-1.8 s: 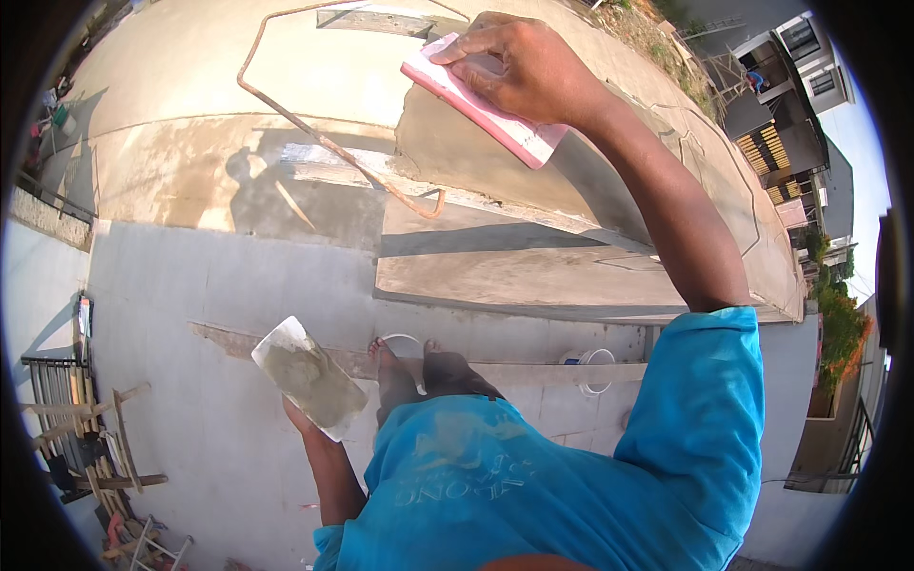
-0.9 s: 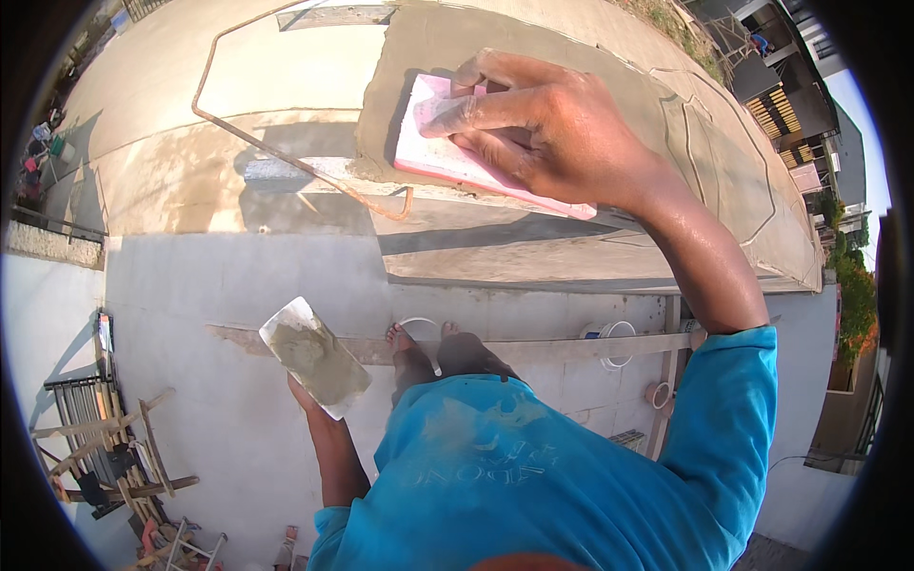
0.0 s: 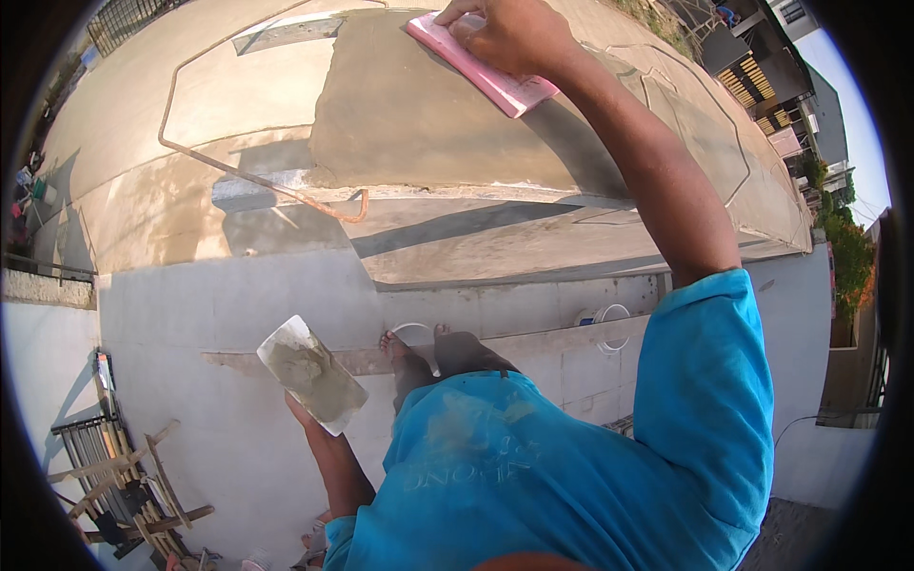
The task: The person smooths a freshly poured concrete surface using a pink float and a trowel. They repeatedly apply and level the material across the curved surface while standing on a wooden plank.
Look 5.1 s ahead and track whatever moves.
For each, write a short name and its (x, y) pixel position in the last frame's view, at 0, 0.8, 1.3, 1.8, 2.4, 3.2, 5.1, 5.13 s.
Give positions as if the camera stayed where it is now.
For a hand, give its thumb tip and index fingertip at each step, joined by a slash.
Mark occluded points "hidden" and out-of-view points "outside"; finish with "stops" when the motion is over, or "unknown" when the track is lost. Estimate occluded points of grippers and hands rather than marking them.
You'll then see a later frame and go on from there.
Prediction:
pink float: (481, 66) (530, 58) (411, 70) (422, 209) (412, 160) (433, 91) (489, 125) (473, 147)
white trowel with mortar: (311, 374) (309, 375) (310, 371) (323, 372) (327, 374) (329, 377) (326, 341) (328, 344)
left hand: (284, 373)/(295, 353) (283, 367)/(294, 347) (286, 366)/(300, 346) (297, 370)/(311, 351) (302, 379)/(312, 358) (310, 376)/(319, 360) (292, 325)/(307, 297) (296, 326)/(311, 297)
right hand: (482, 39)/(461, 35) (503, 15)/(485, 8) (405, 47)/(412, 31) (418, 199)/(388, 198) (398, 142)/(374, 138) (393, 68)/(397, 56) (493, 107)/(472, 89) (486, 126)/(463, 107)

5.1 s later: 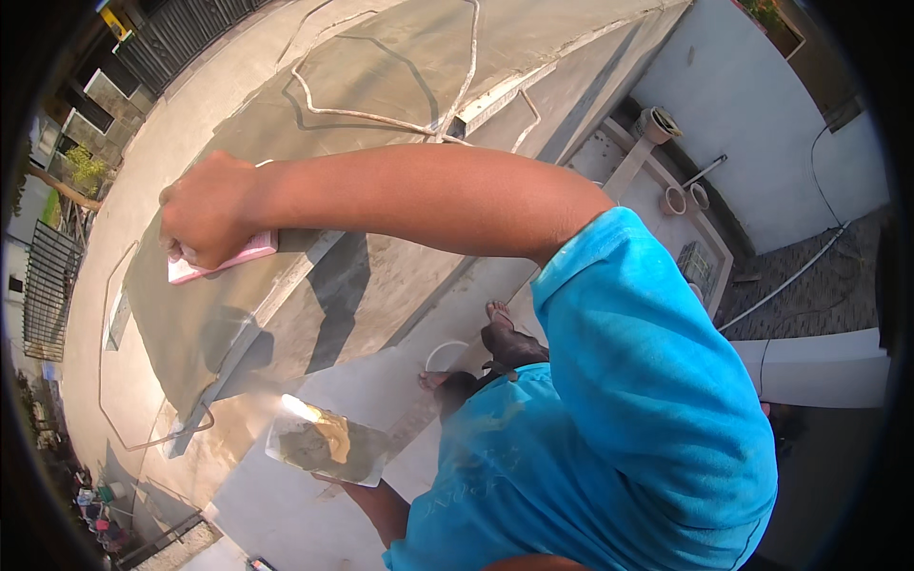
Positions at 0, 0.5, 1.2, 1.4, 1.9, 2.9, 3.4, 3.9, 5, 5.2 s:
pink float: (221, 257) (611, 141) (411, 29) (428, 48) (488, 42) (379, 70) outside outside (389, 94) (406, 112)
white trowel with mortar: (327, 441) (376, 386) (416, 356) (418, 382) (407, 365) (360, 275) (380, 327) (387, 347) (389, 379) (391, 387)
bent rebar clamp: (374, 117) (374, 117) (374, 117) (374, 117) (374, 117) (417, 124) (528, 5) (546, 86) stops
bent rebar clamp: (468, 79) (468, 79) (468, 79) (468, 79) (468, 79) (290, 189) (304, 228) stops
left hand: (291, 449)/(289, 418) (339, 415)/(335, 363) (381, 385)/(371, 347) (383, 402)/(374, 367) (373, 381)/(364, 339) (283, 270)/(298, 188) (309, 340)/(302, 263) (360, 395)/(332, 325) (365, 391)/(358, 374) (358, 399)/(353, 373)
right hand: (206, 239)/(190, 240) (623, 139)/(598, 121) (390, 14)/(369, 19) (405, 21)/(387, 23) (470, 22)/(448, 17) (312, 63)/(294, 72) outside outside (369, 81)/(343, 89) (375, 79)/(352, 92)

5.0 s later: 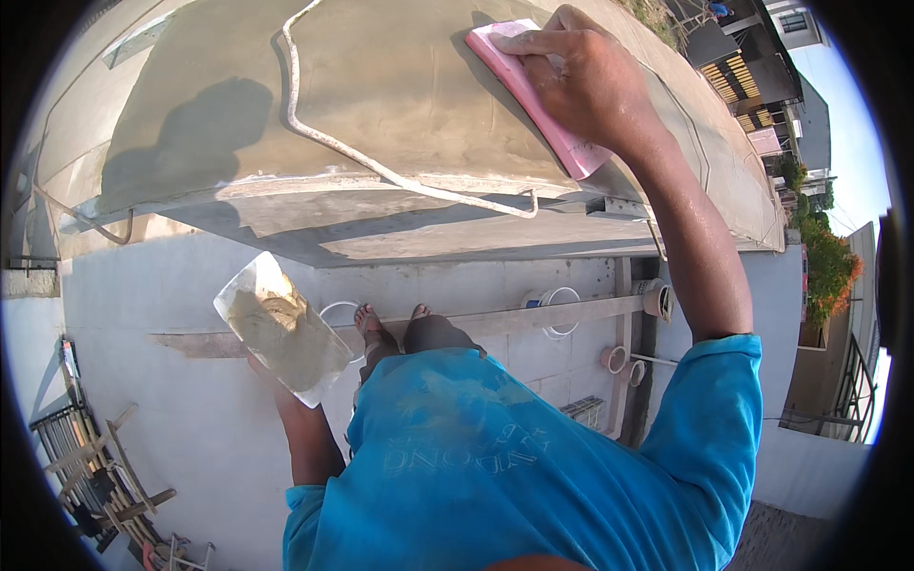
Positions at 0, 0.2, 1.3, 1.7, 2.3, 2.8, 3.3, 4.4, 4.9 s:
pink float: (537, 100) (531, 128) (421, 55) (421, 78) (507, 94) (596, 127) (502, 360) (644, 74) (617, 92)
white trowel with mortar: (283, 328) (279, 335) (276, 318) (279, 318) (265, 355) (302, 308) (344, 308) (330, 328) (310, 334)
left hand: (254, 323)/(259, 297) (241, 322)/(255, 292) (235, 320)/(244, 282) (235, 312)/(244, 270) (221, 362)/(220, 316) (247, 330)/(262, 273) (323, 353)/(282, 284) (307, 339)/(290, 304) (280, 335)/(276, 304)
right hand: (535, 70)/(505, 50) (541, 74)/(509, 61) (441, 8)/outside (450, 27)/(430, 1) (480, 95)/(442, 79) (598, 86)/(572, 56) (471, 333)/(429, 305) (638, 43)/(637, 50) (622, 48)/(615, 49)

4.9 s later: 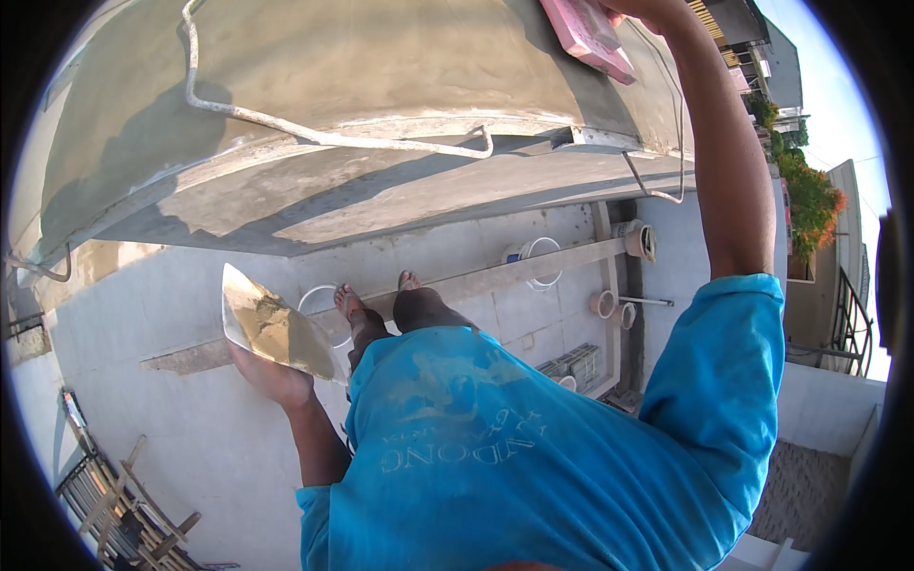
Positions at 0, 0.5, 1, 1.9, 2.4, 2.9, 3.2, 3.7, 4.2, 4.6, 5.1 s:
pink float: (588, 36) (627, 33) (598, 25) (572, 46) (625, 257) (473, 251) (421, 255) (319, 329) (287, 282) (244, 321) (301, 82)
white trowel with mortar: (280, 325) (279, 326) (281, 324) (283, 326) (320, 275) (327, 312) (364, 387) (415, 435) (443, 407) (472, 327) (568, 289)
left hand: (248, 332)/(241, 299) (250, 330)/(242, 300) (254, 334)/(246, 299) (254, 342)/(248, 301) (279, 320)/(268, 266) (340, 300)/(363, 247) (410, 298)/(400, 256) (305, 398)/(331, 309) (341, 386)/(340, 292) (283, 382)/(261, 288) unknown
right hand: outside outside outside (562, 1)/outside (671, 251)/(643, 193) (552, 264)/(534, 195) (501, 236)/(461, 187) (482, 318)/(423, 295) (509, 365)/(483, 366) (536, 296)/(517, 294) (591, 312)/(583, 295)

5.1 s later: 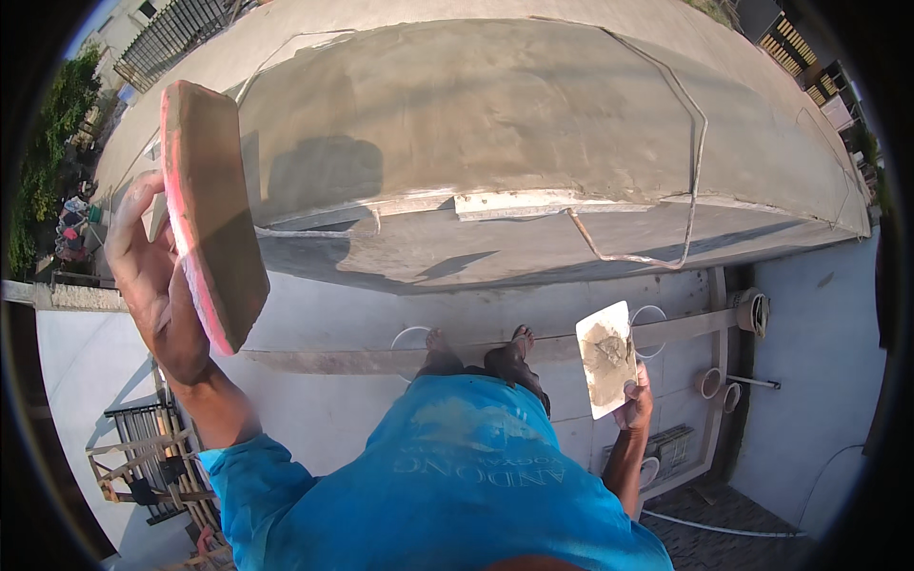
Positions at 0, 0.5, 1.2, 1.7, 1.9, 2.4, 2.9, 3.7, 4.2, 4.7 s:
pink float: (214, 214) (380, 112) (392, 74) (394, 107) (419, 87) (468, 96) (460, 72) (561, 101) (640, 133) (545, 123)
white trowel with mortar: (607, 358) (674, 331) (690, 306) (683, 297) (679, 288) (684, 295) (674, 290) (674, 300) stops
left hand: (184, 245)/(142, 187) (365, 105)/(386, 64) (389, 50)/(393, 33) (391, 69)/(404, 49) (411, 57)/(411, 47) (445, 54)/(450, 41) (475, 41)/(449, 42) (535, 61)/(535, 43) (645, 108)/(621, 87) (562, 77)/(546, 53)
right hand: (627, 387)/(625, 367) (678, 368)/(685, 334) (709, 326)/(697, 306) (701, 313)/(689, 295) (696, 309)/(682, 291) (699, 308)/(686, 291) (695, 306)/(680, 291) (696, 311)/(679, 296) stops

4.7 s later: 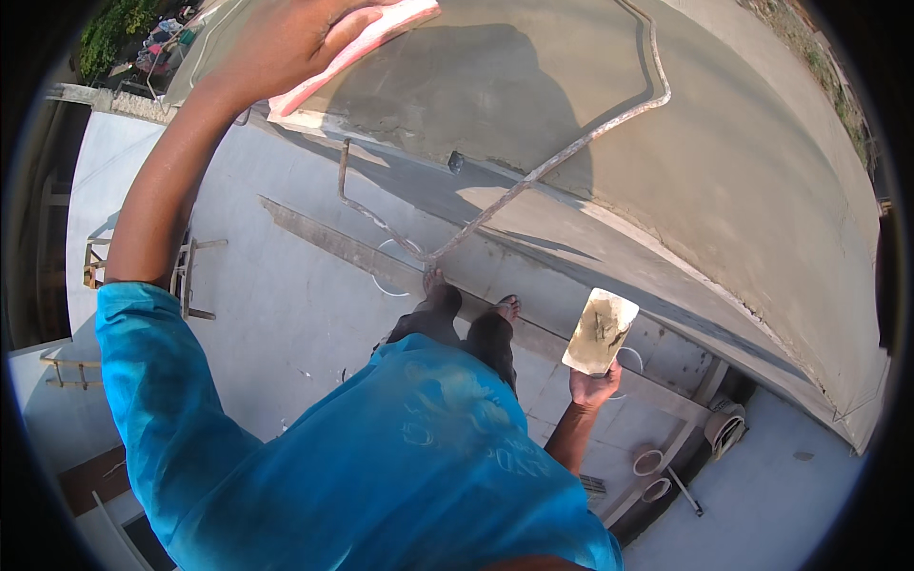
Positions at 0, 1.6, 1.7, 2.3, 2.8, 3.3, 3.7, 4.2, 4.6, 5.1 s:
pink float: (354, 57) (443, 73) (481, 55) (603, 157) (478, 70) (387, 35) (396, 23) (451, 107) (505, 290) (275, 195)
bent rebar clamp: (537, 174) (537, 174) (537, 174) (537, 174) (537, 174) (537, 174) (537, 174) (537, 174) (622, 182) (258, 28)
left hand: (372, 15)/outside (504, 62)/(515, 42) (505, 27)/(512, 13) (615, 109)/(634, 90) (541, 85)/(545, 65) (392, 5)/outside outside (470, 65)/(492, 62) (491, 285)/(506, 259) (307, 167)/(286, 137)
right hand: (615, 361)/(609, 334) (608, 368)/(606, 340) (606, 365)/(603, 337) (604, 366)/(600, 337) (606, 366)/(601, 338) (606, 362)/(601, 334) (605, 364)/(601, 336) (597, 365)/(595, 341) (596, 366)/(594, 341) (610, 370)/(607, 344)

